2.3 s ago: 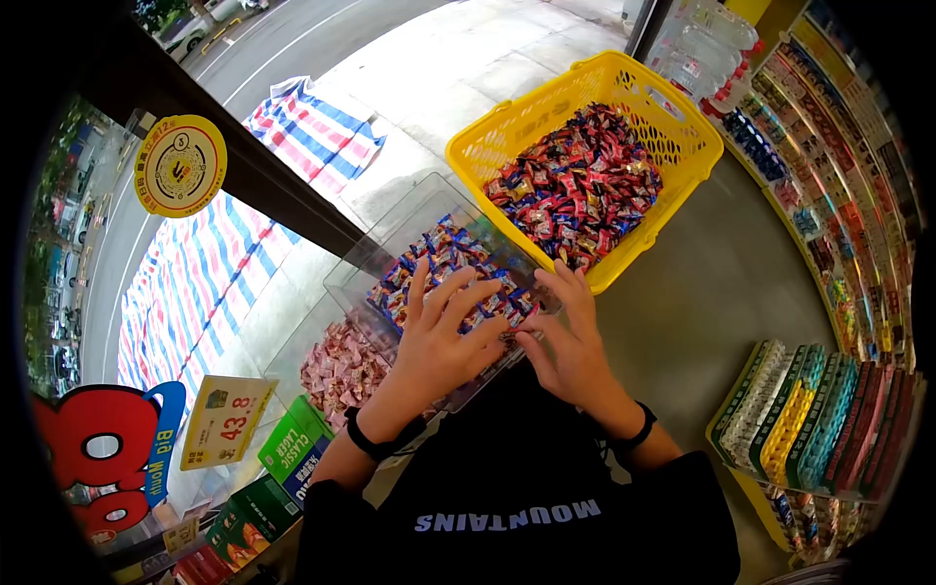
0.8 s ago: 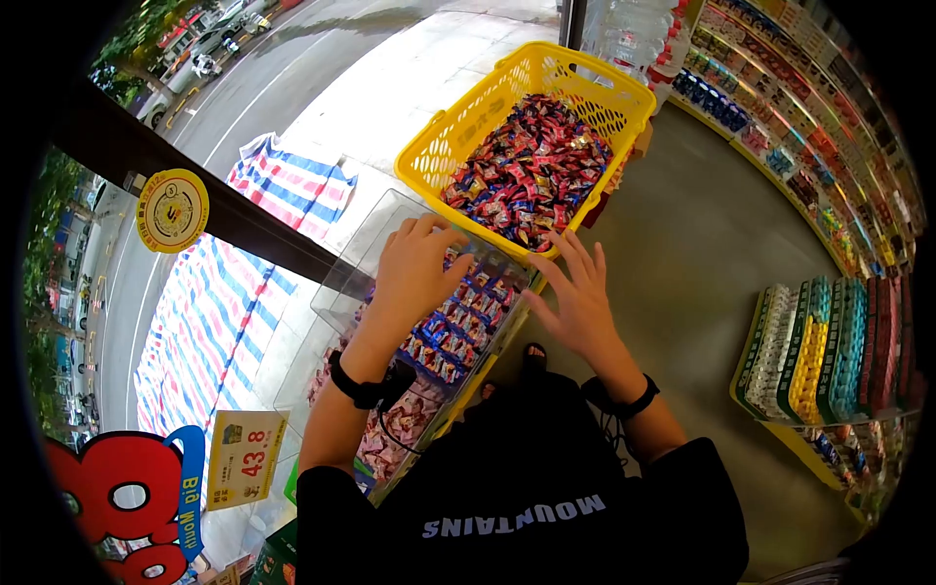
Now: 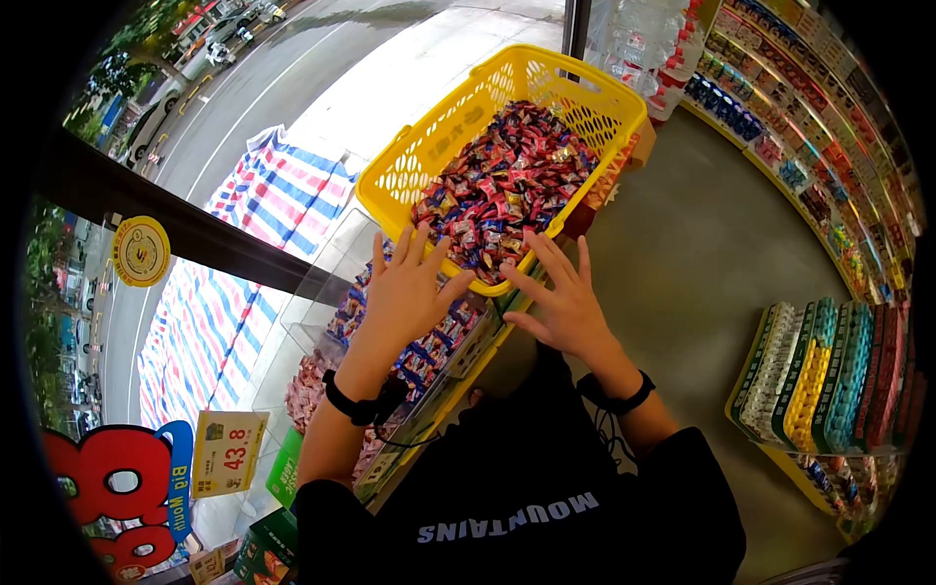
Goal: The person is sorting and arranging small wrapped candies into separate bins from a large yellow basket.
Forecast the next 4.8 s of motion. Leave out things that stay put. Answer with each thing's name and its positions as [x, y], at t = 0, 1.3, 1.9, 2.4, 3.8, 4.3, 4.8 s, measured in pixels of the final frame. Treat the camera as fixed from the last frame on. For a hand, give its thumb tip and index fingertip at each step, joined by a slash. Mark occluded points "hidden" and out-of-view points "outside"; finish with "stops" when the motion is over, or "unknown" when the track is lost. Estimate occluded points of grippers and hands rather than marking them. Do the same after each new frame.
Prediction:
blue wrapped candy: hidden hidden [539, 177] [527, 228] [379, 358] hidden hidden
left hand: [462, 279]/[443, 238] [485, 232]/[489, 212] [529, 186]/[522, 175] [519, 250]/[514, 211] [370, 371]/[356, 351] [377, 374]/[369, 350] [377, 372]/[369, 348]
right hand: [507, 315]/[502, 266] [538, 170]/[535, 149] [545, 187]/[542, 169] [547, 219]/[541, 214] [390, 360]/[379, 348] [398, 306]/[398, 299] [396, 317]/[388, 304]

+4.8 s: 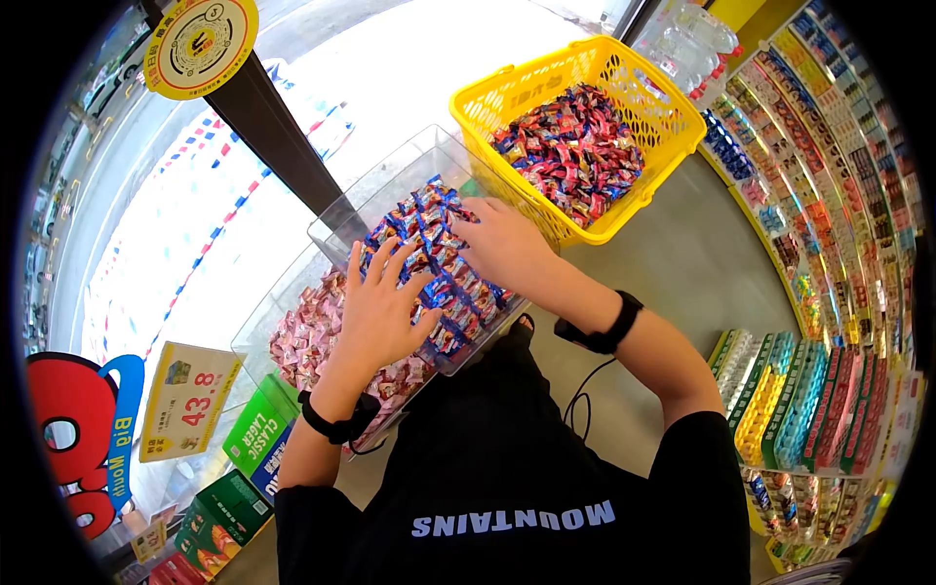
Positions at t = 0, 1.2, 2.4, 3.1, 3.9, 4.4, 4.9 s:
blue wrapped candy: hidden hidden hidden [580, 171] [561, 168] [462, 171] [446, 224]
left hand: [434, 310]/[427, 280] [574, 186]/[570, 146] [571, 185]/[565, 165] [569, 183]/[568, 163] [556, 181]/[551, 161] [458, 182]/[456, 163] [450, 236]/[436, 231]
right hand: [465, 251]/[459, 233] [624, 188]/[623, 164] [541, 137]/[536, 126] [595, 176]/[594, 158] [586, 168]/[579, 157] stops

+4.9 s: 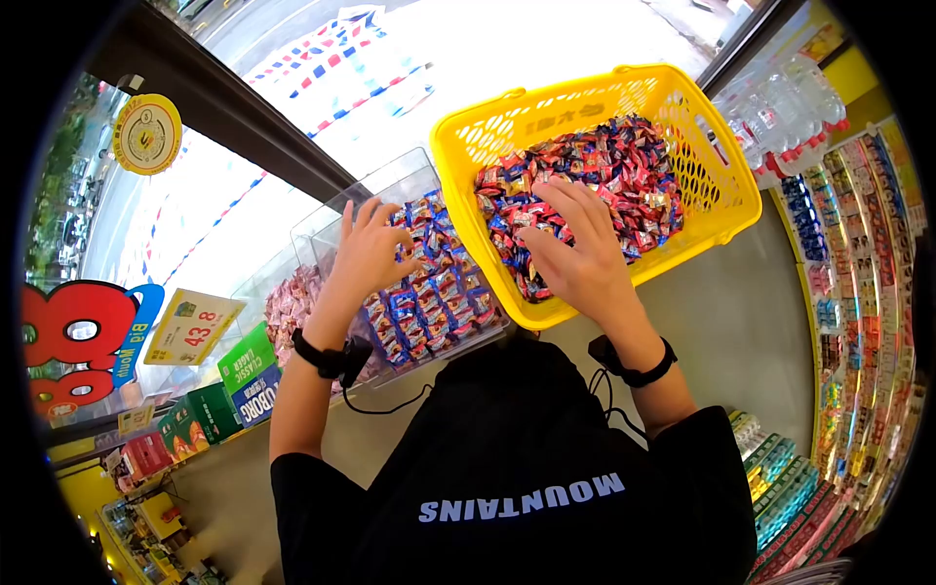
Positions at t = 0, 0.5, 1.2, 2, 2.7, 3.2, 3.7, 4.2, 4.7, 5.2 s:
left hand: [412, 265]/[402, 256] [394, 286]/[398, 271] [480, 265]/[472, 212] [516, 269]/[505, 203] [682, 152]/[686, 105] [660, 176]/[659, 137] [641, 220]/[626, 187] [630, 216]/[624, 206] [628, 195]/[624, 186] [705, 175]/[701, 168]
right hand: [538, 246]/[533, 234] [537, 246]/[531, 235] [538, 240]/[534, 225] [539, 236]/[536, 215] [712, 186]/[714, 167] [715, 182]/[720, 161] [717, 183]/[719, 161] [718, 183]/[720, 160] [718, 182]/[721, 160] [706, 185]/[717, 170]

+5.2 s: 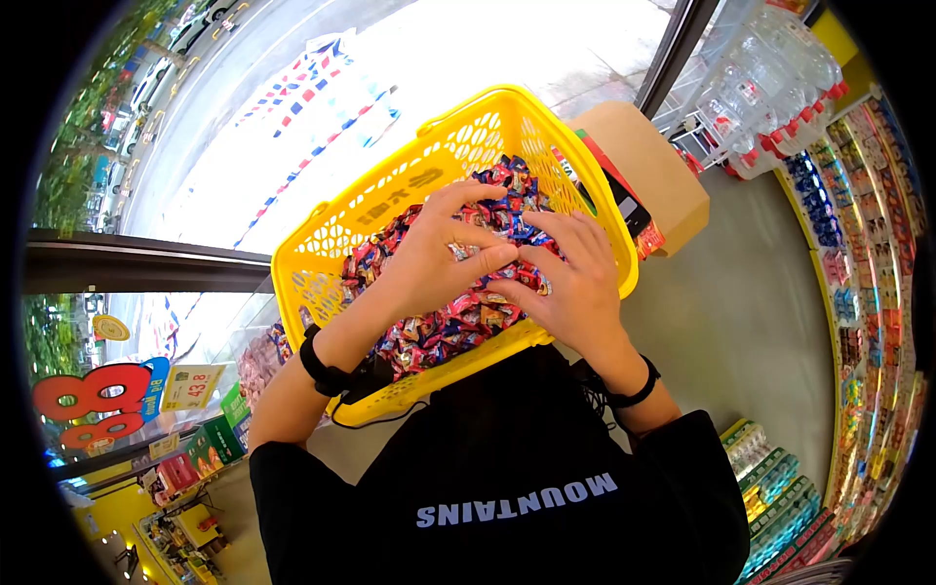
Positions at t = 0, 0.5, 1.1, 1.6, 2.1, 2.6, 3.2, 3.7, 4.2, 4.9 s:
blue wrapped candy: hidden [503, 318] [349, 396] [287, 427] [280, 380] hidden hidden hidden hidden hidden
left hand: [504, 262]/[506, 250] [485, 332]/[498, 276] [348, 398]/[343, 383] [290, 431]/[283, 414] [264, 377]/[254, 352] [262, 377]/[246, 347] [261, 378]/[240, 346] [276, 390]/[252, 357] [364, 368]/[343, 329] [363, 366]/[342, 330]
right hand: [501, 278]/[520, 252] [519, 302]/[517, 292] [363, 397]/[346, 393] [294, 434]/[284, 428] [292, 401]/[289, 398] [279, 385]/[275, 377] [293, 422]/[281, 412] [329, 421]/[312, 410] [424, 365]/[402, 349] [449, 255]/[443, 244]

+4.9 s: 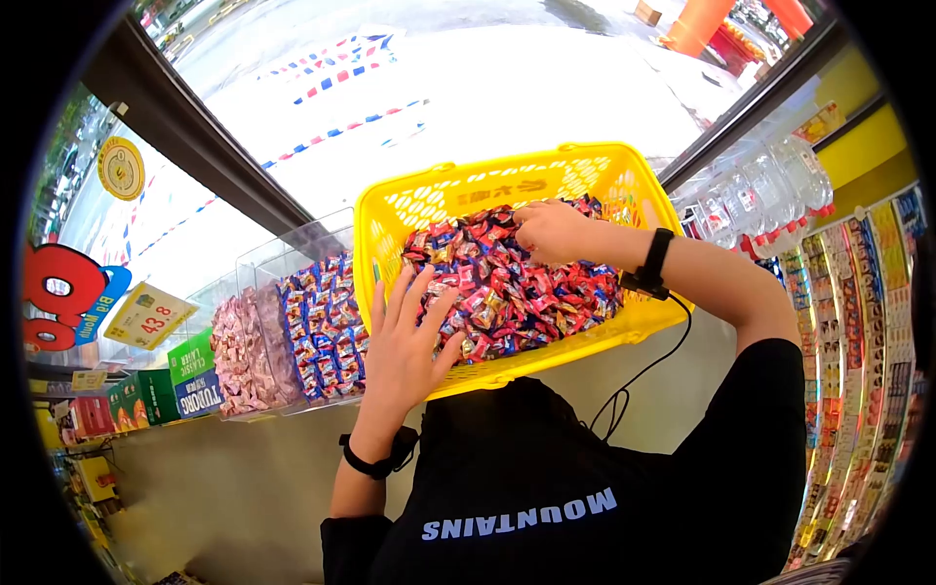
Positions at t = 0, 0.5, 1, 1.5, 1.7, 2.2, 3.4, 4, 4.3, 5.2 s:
blue wrapped candy: hidden hidden [488, 347] [435, 386] [373, 400] [326, 352] hidden hidden hidden hidden
left hand: [456, 335]/[453, 289] [474, 356]/[484, 324] [474, 352]/[482, 333] [435, 394]/[435, 358] [378, 410]/[367, 386] [324, 362]/[320, 347] [404, 354]/[399, 311] [554, 231]/[574, 200] [555, 252]/[557, 232] [488, 342]/[491, 324]
right hand: [534, 259]/[529, 248] [492, 356]/[492, 337] [510, 345]/[506, 333] [460, 385]/[449, 378] [398, 403]/[388, 396] [383, 358]/[368, 344] [459, 360]/[449, 345] [587, 302]/[593, 289] [594, 306]/[602, 302] [499, 347]/[510, 331]

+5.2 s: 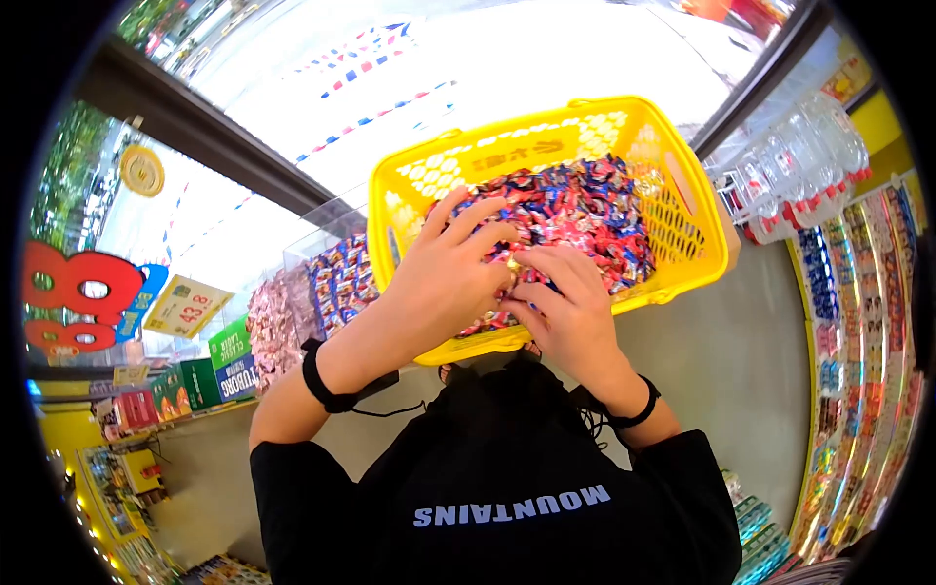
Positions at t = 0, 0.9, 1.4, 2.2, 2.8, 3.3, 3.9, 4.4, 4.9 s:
blue wrapped candy: [505, 294] [373, 316] [361, 316] hidden hidden hidden hidden hidden hidden
left hand: [497, 302]/[498, 282] [371, 322]/[362, 310] [362, 322]/[352, 310] [361, 326]/[354, 303] [371, 334]/[360, 314] [371, 333]/[361, 317] [372, 333]/[363, 316] [380, 354]/[367, 328] [384, 368]/[381, 351]
right hand: [508, 307]/[517, 288] [384, 320]/[387, 310] [388, 319]/[385, 303] [386, 330]/[379, 315] [477, 249]/[470, 233] [461, 224]/[475, 207] [461, 219]/[460, 215] [393, 367]/[380, 360] [386, 371]/[369, 358]

